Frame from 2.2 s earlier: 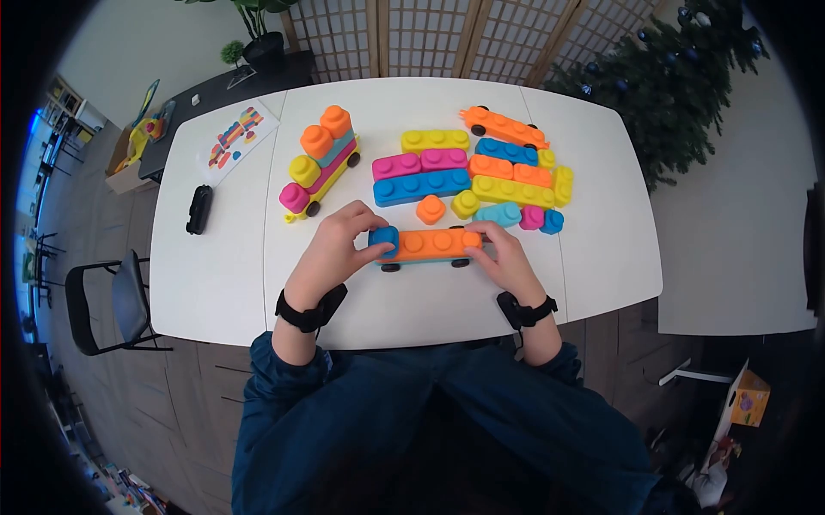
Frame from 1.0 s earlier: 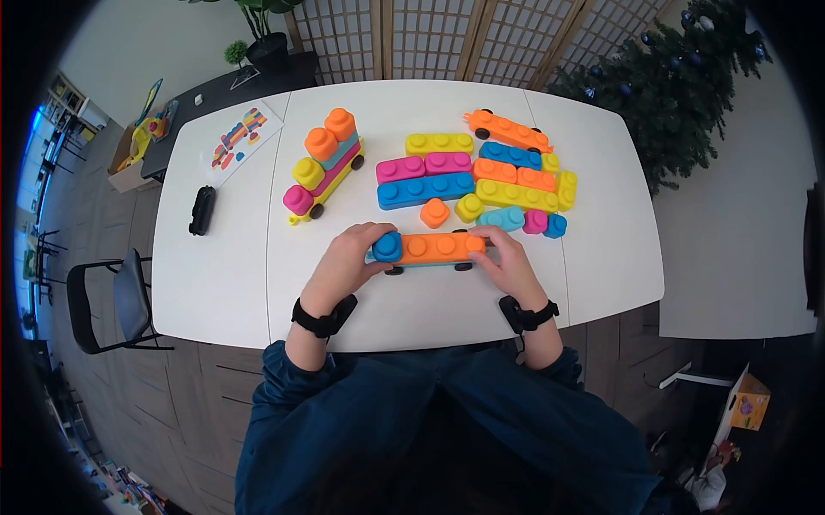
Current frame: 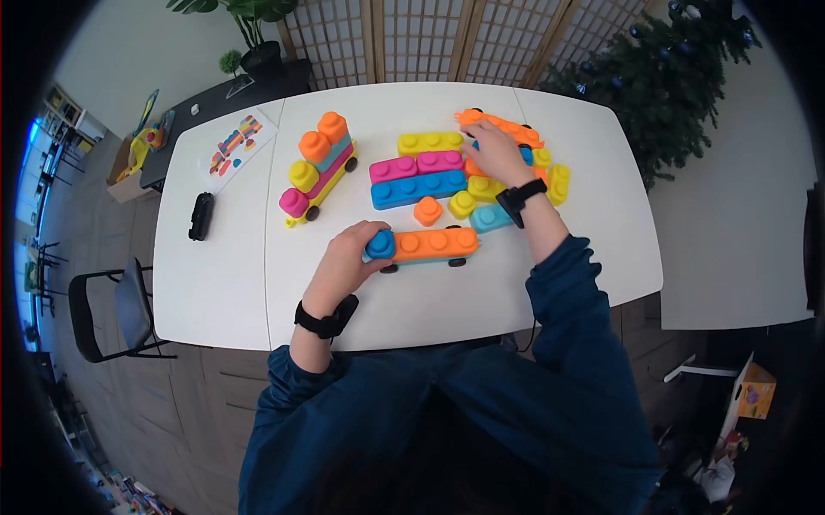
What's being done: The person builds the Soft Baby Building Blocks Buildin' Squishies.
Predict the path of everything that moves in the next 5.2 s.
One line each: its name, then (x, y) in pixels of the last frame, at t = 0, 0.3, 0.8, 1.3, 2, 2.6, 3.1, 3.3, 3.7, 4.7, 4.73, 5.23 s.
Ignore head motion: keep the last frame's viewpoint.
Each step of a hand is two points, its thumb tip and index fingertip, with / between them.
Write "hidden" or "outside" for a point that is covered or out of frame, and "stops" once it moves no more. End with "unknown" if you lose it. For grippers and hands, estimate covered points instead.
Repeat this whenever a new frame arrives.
yellow three-stud block: (429, 142) (427, 142) (444, 182) (436, 232) (431, 234) (436, 235) (437, 232) (439, 229) (438, 231) (434, 237) stops
pink two-stud block: (393, 169) (393, 169) (393, 169) (393, 169) (393, 169) (393, 169) (392, 164) (374, 184) (390, 228) (396, 232) stops
left hand: (388, 261)/(388, 227) (387, 262)/(387, 229) (386, 258)/(385, 225) (386, 255)/(386, 220) (401, 252)/(395, 217) (375, 195)/(375, 179) (379, 172)/(376, 156) (363, 188)/(361, 166) (378, 239)/(375, 214) (397, 249)/(395, 214) stops
right hand: (462, 145)/(463, 131) (455, 140)/(455, 131) (482, 185)/(484, 168) (468, 236)/(469, 217) stops

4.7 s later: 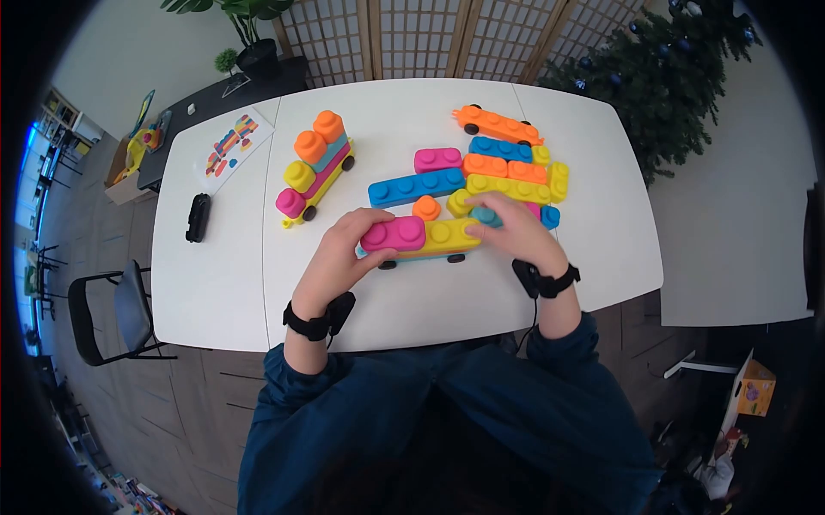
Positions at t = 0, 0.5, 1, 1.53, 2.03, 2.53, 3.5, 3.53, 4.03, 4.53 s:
pink two-stud block: (438, 160) (435, 159) (458, 202) (451, 226) (450, 226) (450, 227) (451, 235) stops
long blue four-stud block: (416, 187) (416, 187) (416, 187) (416, 187) (416, 187) (416, 187) (437, 156) (438, 162) (424, 216) (420, 222)
right hand: (468, 224)/(470, 199) (449, 158)/(454, 145) (475, 201)/(479, 184) (460, 231)/(467, 209) (459, 231)/(465, 208) (463, 230)/(467, 209) (477, 165)/(481, 151) (485, 166)/(488, 152) (473, 217)/(473, 194) (467, 226)/(473, 201)

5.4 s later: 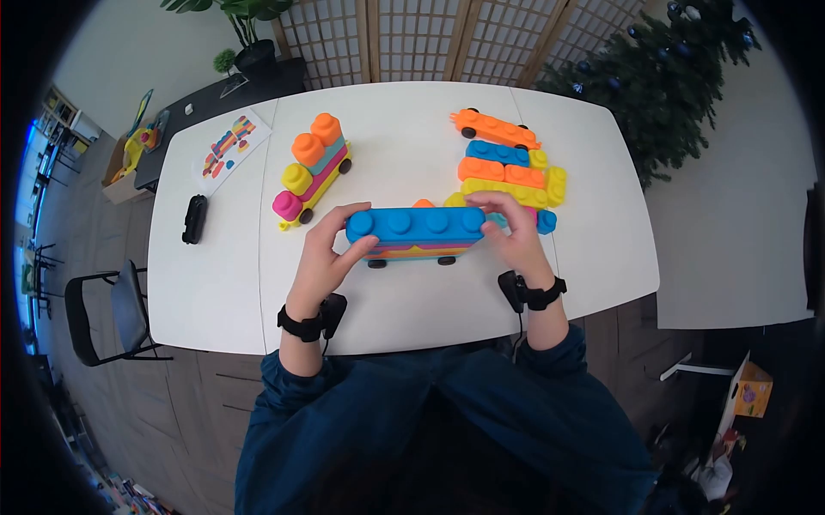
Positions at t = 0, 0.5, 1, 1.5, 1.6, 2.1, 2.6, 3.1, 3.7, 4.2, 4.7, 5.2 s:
teal wheeled base with long orange block: (412, 257) (412, 257) (412, 257) (412, 257) (412, 257) (412, 257) (412, 257) (418, 257) (417, 258) (416, 257) (421, 150) (412, 139)
yellow three-stud block: (419, 251) (419, 251) (419, 251) (419, 251) (419, 251) (419, 251) (419, 251) (419, 251) (419, 251) (419, 251) (437, 137) (425, 126)
pink two-stud block: (389, 248) (389, 248) (389, 248) (389, 248) (389, 248) (389, 248) (389, 248) (389, 248) hidden hidden (394, 126) (390, 116)
pink two-stud block: (443, 246) (443, 246) (443, 246) (443, 246) (443, 246) (443, 246) (443, 246) (443, 246) hidden hidden (460, 126) (441, 116)
long blue four-stud block: (416, 225) (412, 229) (412, 228) (413, 228) (413, 225) (404, 226) (472, 221) (426, 224) (425, 226) (422, 227) (429, 102) (416, 96)
small orange one-stud block: (423, 203) (423, 203) (423, 203) (422, 206) (423, 187) (374, 220) (367, 222) (370, 220) (368, 220) (368, 220) (371, 87) (372, 83)
right hand: (475, 218)/(476, 195) (535, 165)/(538, 158) (438, 204)/(423, 191) (424, 212)/(408, 203) (425, 196)/(412, 179) (379, 241)/(361, 195) (371, 244)/(352, 197) (468, 255)/(466, 212) (460, 255)/(463, 229) (456, 256)/(465, 232) (462, 149)/(471, 128) (447, 139)/(455, 122)

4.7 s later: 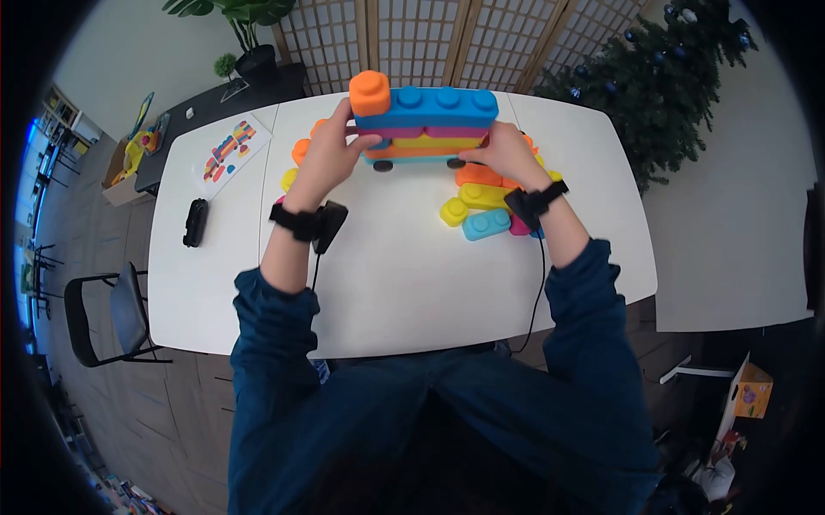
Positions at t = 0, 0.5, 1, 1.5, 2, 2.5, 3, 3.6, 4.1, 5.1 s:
pink two-stud block: (456, 133) (438, 122) stops
orange wheeled base: (527, 142) (527, 142) (527, 142) (492, 133) (510, 119) (409, 258) (414, 255) (418, 252) (421, 250) (421, 260)
blue three-stud block: (493, 157) (493, 157) (493, 157) (493, 157) (493, 157) (493, 157) (493, 157) (493, 157) (504, 155) (409, 244)
yellow wheeled car with stepped colorful blocks: (297, 165) (297, 165) (297, 165) (297, 165) (317, 170) stops
left hand: (382, 137)/(367, 98) (378, 117)/(364, 92) (373, 125)/(351, 90) (303, 213)/(286, 185) (283, 203)/(284, 184) (333, 226)/(327, 206) (385, 277)/(383, 231) unknown
right hand: (459, 155)/(469, 133) (444, 145)/(453, 127) (459, 124)/(467, 104) (504, 146)/(505, 127) (521, 152)/(525, 124) (440, 271)/(431, 240) (439, 265)/(432, 236) (513, 171)/(519, 162) (521, 150)/(530, 142) (433, 249)/(443, 231)

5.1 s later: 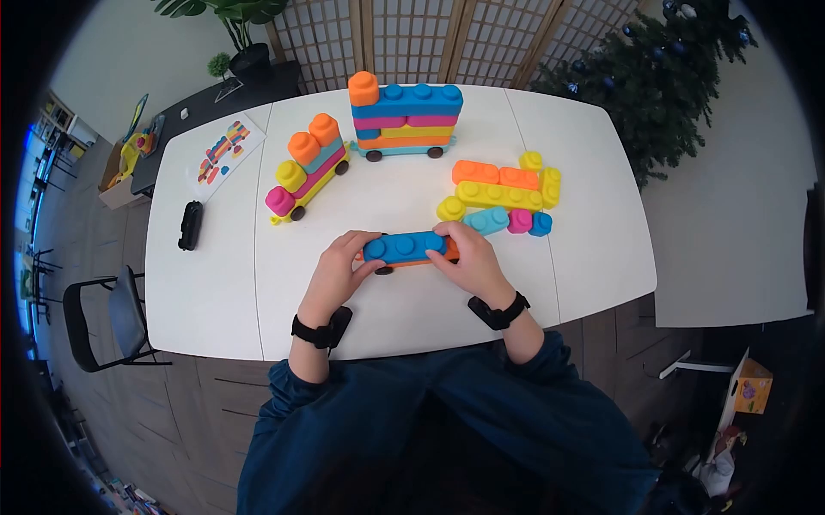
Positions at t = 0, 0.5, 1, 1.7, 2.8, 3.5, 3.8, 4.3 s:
blue three-stud block: (405, 246) (405, 246) (405, 246) (401, 245) (400, 245) (426, 243) stops
small yellow one-stud block: (450, 209) (450, 209) (450, 209) (456, 242) (452, 244) stops
orange two-stud block: (476, 171) (476, 171) (476, 171) (476, 171) (476, 171) (475, 171) (448, 176) (386, 241)
left hand: (381, 261)/(378, 233) (385, 262)/(383, 231) (383, 264)/(383, 234) (380, 262)/(380, 232) (379, 261)/(379, 230) (381, 264)/(374, 223) (370, 268)/(355, 218) (368, 252)/(364, 221)
right hand: (429, 249)/(440, 231) (443, 238)/(454, 215) (465, 207)/(472, 193) (467, 244)/(463, 227) (466, 241)/(464, 221) (493, 173)/(494, 167) (464, 184)/(472, 169) (404, 243)/(409, 226)

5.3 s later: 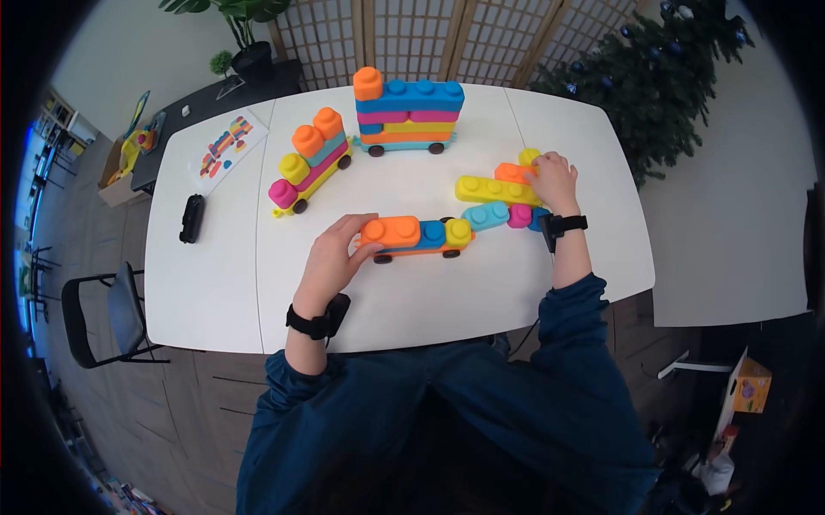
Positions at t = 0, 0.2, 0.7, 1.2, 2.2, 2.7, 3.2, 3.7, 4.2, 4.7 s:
orange two-stud block: (516, 174) (516, 173) (466, 206) (449, 226) (448, 226) (447, 225) (455, 220) stops
yellow two-stud block: (550, 181) (550, 181) (550, 181) (550, 181) (550, 181) (550, 181) (550, 177) (548, 157) (391, 221) (391, 227)
left hand: (380, 244)/(373, 213) (380, 244)/(375, 213) (380, 244)/(375, 212) (377, 244)/(374, 212) (378, 244)/(373, 212) (378, 244)/(371, 213) (379, 245)/(373, 213) (380, 245)/(374, 213) (372, 234)/(366, 196) (376, 240)/(369, 206)
right hand: (527, 171)/(535, 163) (528, 174)/(535, 166) (484, 202)/(494, 191) (461, 229)/(473, 215) (452, 230)/(465, 215) (458, 228)/(467, 212) (540, 177)/(557, 173) (542, 166)/(560, 150) (407, 236)/(393, 208) (408, 239)/(391, 214)

